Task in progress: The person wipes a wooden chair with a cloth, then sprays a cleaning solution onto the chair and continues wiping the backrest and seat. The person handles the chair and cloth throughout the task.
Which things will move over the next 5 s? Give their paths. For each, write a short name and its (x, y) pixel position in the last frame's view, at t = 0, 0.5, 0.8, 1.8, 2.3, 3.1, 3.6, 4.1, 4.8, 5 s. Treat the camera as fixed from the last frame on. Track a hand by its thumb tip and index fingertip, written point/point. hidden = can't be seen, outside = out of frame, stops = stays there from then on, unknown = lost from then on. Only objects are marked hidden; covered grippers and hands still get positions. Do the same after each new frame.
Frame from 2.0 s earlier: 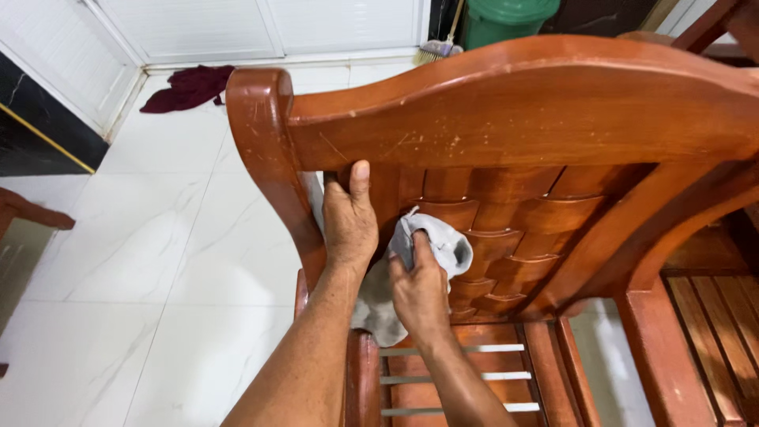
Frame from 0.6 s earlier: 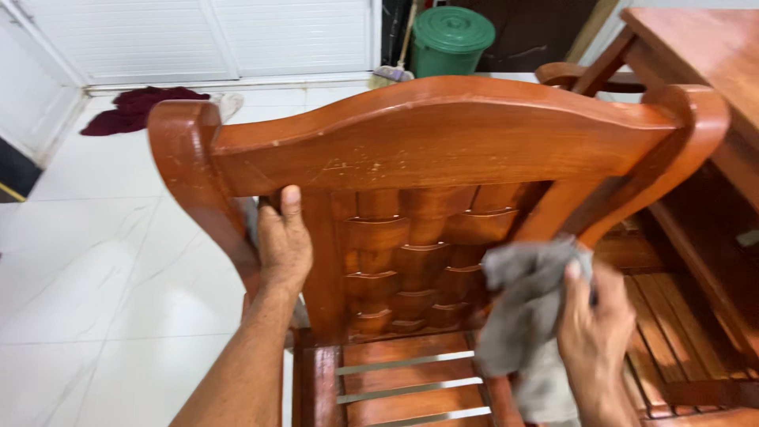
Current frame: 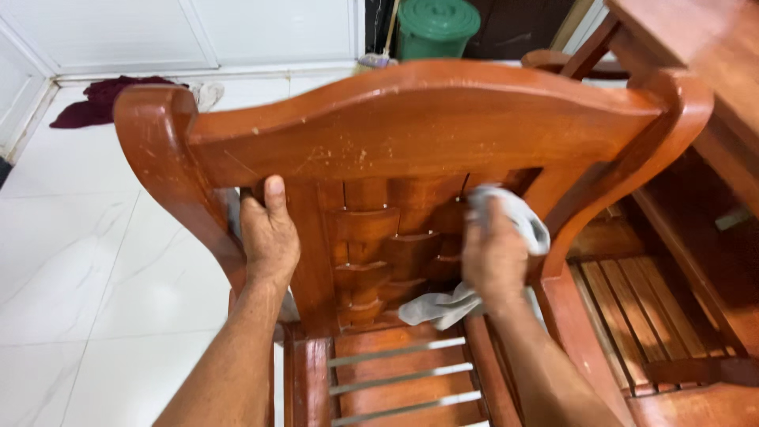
gray cleaning cloth: (492, 249) (443, 263) (449, 267) (482, 275) (459, 337) (479, 247) (414, 281) (407, 305) (437, 321) (427, 313)
left hand: (274, 179)/(282, 195) (271, 175)/(281, 198) (266, 174)/(268, 194) (272, 169)/(277, 196) (265, 173)/(271, 201) (277, 175)/(278, 182) (271, 176)/(278, 192) (336, 239)/(286, 225) (396, 237)/(419, 234) (361, 243)/(377, 238)
right hand: (466, 220)/(472, 201) (469, 205)/(478, 195) (456, 219)/(459, 205) (486, 270)/(498, 238) (476, 332)/(483, 316) (470, 238)/(477, 225) (405, 251)/(412, 243) (457, 277)/(437, 265) (528, 326)/(489, 309) (540, 308)/(539, 317)

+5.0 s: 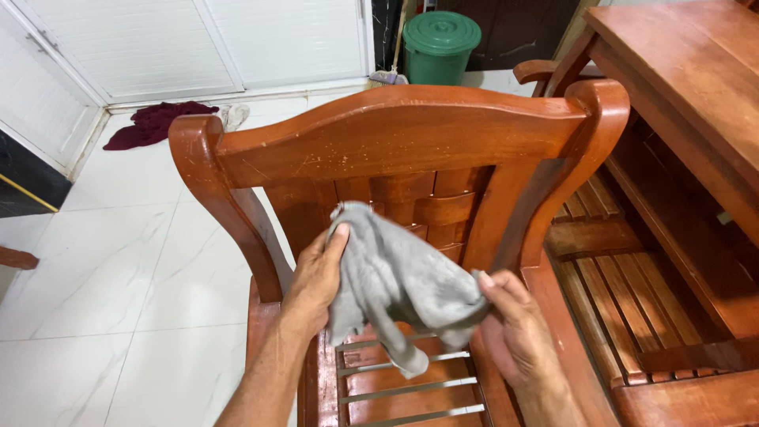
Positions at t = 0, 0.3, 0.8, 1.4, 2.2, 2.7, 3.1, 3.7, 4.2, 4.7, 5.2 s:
gray cleaning cloth: (397, 282) (387, 297) (415, 326) (402, 280) (402, 277) (401, 274) (382, 277) (427, 267) (373, 285) (446, 289) (424, 292)
left hand: (344, 228)/(360, 226) (343, 240)/(355, 238) (360, 296)/(347, 295) (321, 260)/(321, 248) (363, 155)/(312, 102) (358, 158)/(304, 104) (356, 156)/(304, 102) (361, 154)/(304, 99) (359, 157)/(309, 100) stops
right hand: (486, 277)/(486, 285) (457, 298)/(440, 315) (468, 293)/(444, 282) (404, 236)/(415, 223) (403, 264)/(394, 233) (398, 238)/(409, 230) (375, 243)/(382, 239) (404, 239)/(412, 232) (382, 250)/(389, 238) (427, 271)/(434, 260) (447, 252)/(454, 245)

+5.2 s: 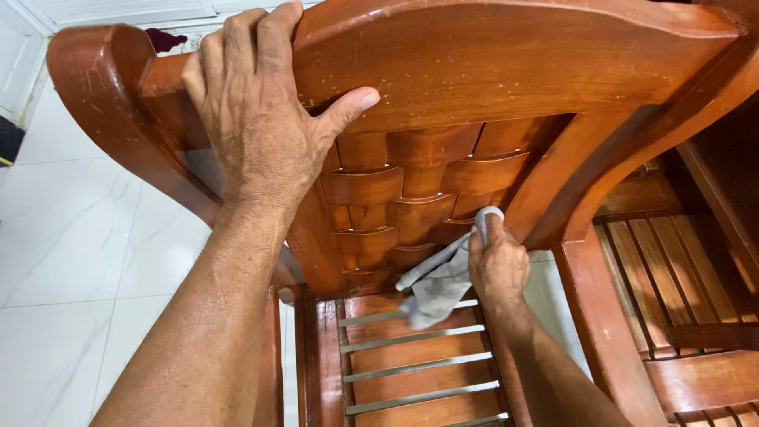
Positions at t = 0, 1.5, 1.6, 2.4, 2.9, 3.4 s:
gray cleaning cloth: (445, 279) (466, 312) (455, 302) (434, 275) (435, 286) (415, 284)
left hand: (368, 110)/(293, 8) (376, 108)/(297, 6) (373, 110)/(296, 8) (374, 119)/(302, 22) (381, 112)/(301, 17) (373, 119)/(296, 20)
right hand: (475, 231)/(485, 223) (506, 253)/(495, 251) (501, 244)/(502, 237) (485, 222)/(469, 223) (480, 224)/(467, 234) (441, 228)/(433, 246)

